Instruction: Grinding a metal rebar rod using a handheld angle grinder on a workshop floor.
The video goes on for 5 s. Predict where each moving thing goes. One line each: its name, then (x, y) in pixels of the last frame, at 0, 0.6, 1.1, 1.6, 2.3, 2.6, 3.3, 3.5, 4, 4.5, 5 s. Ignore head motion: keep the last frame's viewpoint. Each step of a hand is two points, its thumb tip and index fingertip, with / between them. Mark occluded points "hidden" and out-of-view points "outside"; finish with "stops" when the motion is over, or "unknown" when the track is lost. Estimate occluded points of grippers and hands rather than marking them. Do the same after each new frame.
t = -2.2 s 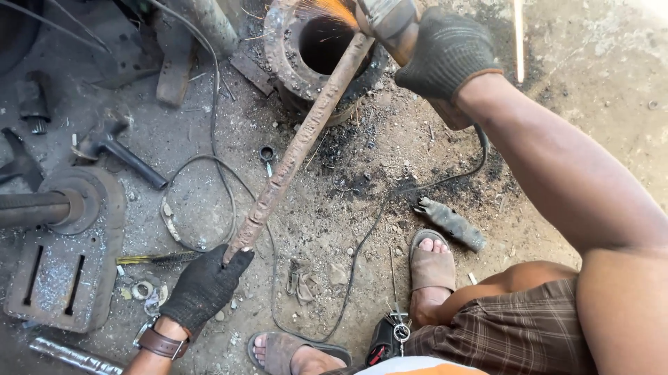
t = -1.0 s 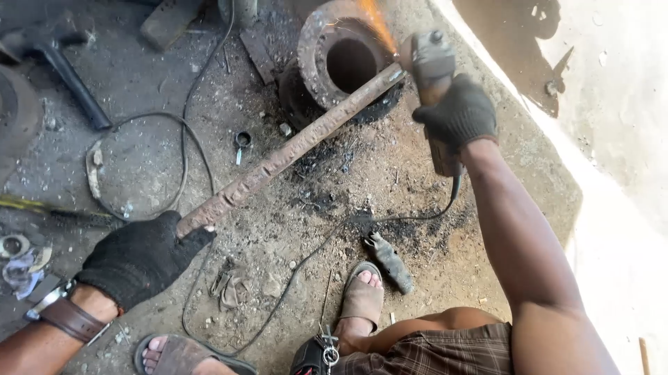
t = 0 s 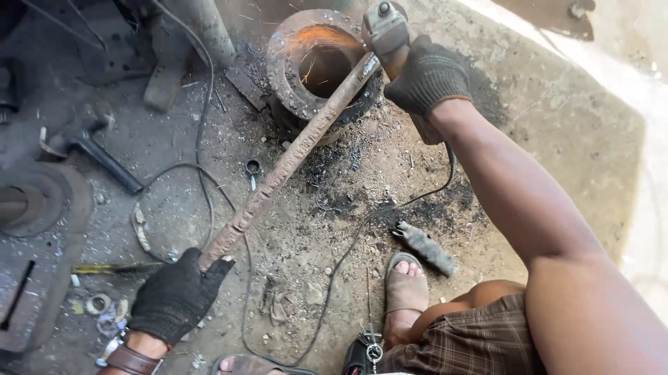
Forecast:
rusty metal rebar rod: (282, 172) (275, 177) (280, 171) (277, 176) (273, 183) (276, 176) (297, 151) (303, 150) (313, 134) (298, 171) (248, 206)
orange and grey corded angle grinder: (402, 65) (399, 77) (407, 73) (404, 79) (398, 82) (401, 82) (367, 42) (342, 38) (343, 30) (349, 59) (409, 37)
left hand: (229, 261)/(200, 267) (226, 261)/(209, 279) (228, 260)/(216, 279) (225, 261)/(209, 284) (226, 260)/(216, 285) (224, 261)/(215, 288) (236, 242)/(232, 261) (248, 230)/(246, 241) (260, 219)/(241, 245) (256, 272)/(245, 293) (223, 286)/(223, 303)
right hand: (391, 89)/(413, 61) (393, 92)/(413, 86) (399, 92)/(421, 73) (390, 98)/(413, 78) (386, 100)/(412, 77) (384, 100)/(416, 78) (343, 50)/(354, 27) (326, 60)/(332, 40) (332, 57)/(335, 36) (316, 79)/(344, 56) (391, 68)/(409, 48)

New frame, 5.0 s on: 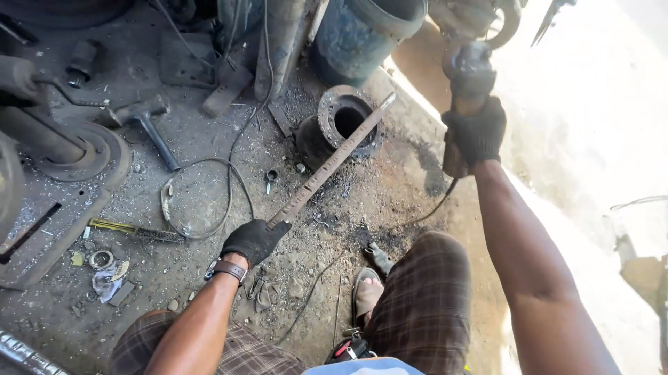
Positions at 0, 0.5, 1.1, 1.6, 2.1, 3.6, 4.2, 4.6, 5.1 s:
rusty metal rebar rod: (322, 175) (339, 165) (344, 168) (341, 174) stops
orange and grey corded angle grinder: (467, 106) (483, 104) (469, 106) (460, 106) (456, 106) (460, 113) (458, 108) (453, 105) (450, 105)
right hand: (449, 120)/(464, 112) (460, 109)/(477, 110) (450, 107)/(466, 106) (445, 111)/(455, 106) (441, 112)/(451, 105) (442, 117)/(457, 112) (441, 113)/(458, 107) (435, 112)/(456, 105) (432, 111)/(453, 104)

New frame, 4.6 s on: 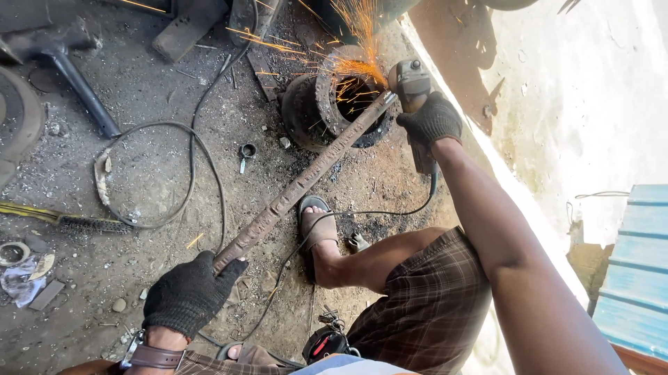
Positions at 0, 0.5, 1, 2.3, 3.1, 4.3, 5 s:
orange and grey corded angle grinder: (417, 111) (414, 111) (417, 113) (422, 117) (422, 119) (433, 115) (428, 118)
right hand: (399, 118)/(419, 110) (395, 116)/(416, 109) (399, 118)/(421, 110) (405, 124)/(427, 115) (404, 125)/(420, 121) (414, 115)/(431, 117) (410, 119)/(425, 114)

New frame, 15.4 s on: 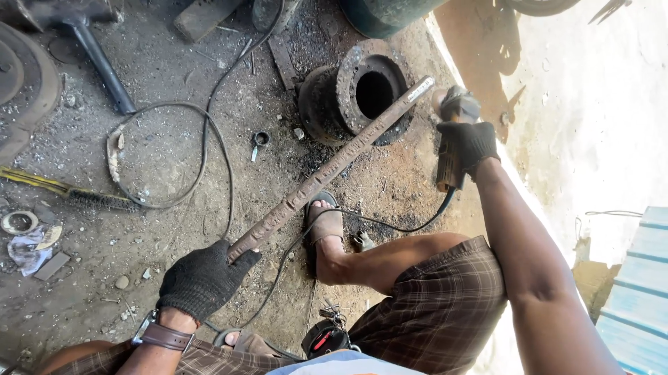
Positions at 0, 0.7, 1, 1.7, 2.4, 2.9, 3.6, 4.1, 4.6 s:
rusty metal rebar rod: (319, 179) (318, 181) (319, 181) (321, 181) (318, 185) (318, 181) (324, 188) (322, 186) (333, 175)
orange and grey corded angle grinder: (454, 134) (450, 124) (451, 121) (453, 110) (449, 105) (449, 104) (485, 135) (508, 149) (464, 158)
left hand: (257, 256)/(229, 263) (257, 254)/(226, 260) (259, 257)/(224, 260) (259, 259)/(228, 257) (257, 261)/(226, 259) (258, 259)/(226, 258) (273, 275)/(259, 282) (269, 263)/(247, 261) (271, 256)/(245, 251)
right hand: (439, 123)/(454, 122) (434, 122)/(448, 123) (434, 121)/(446, 119) (433, 111)/(448, 111) (431, 112)/(447, 113) (431, 110)/(450, 107) (478, 126)/(493, 124) (485, 160)/(497, 148) (441, 155)/(451, 152)

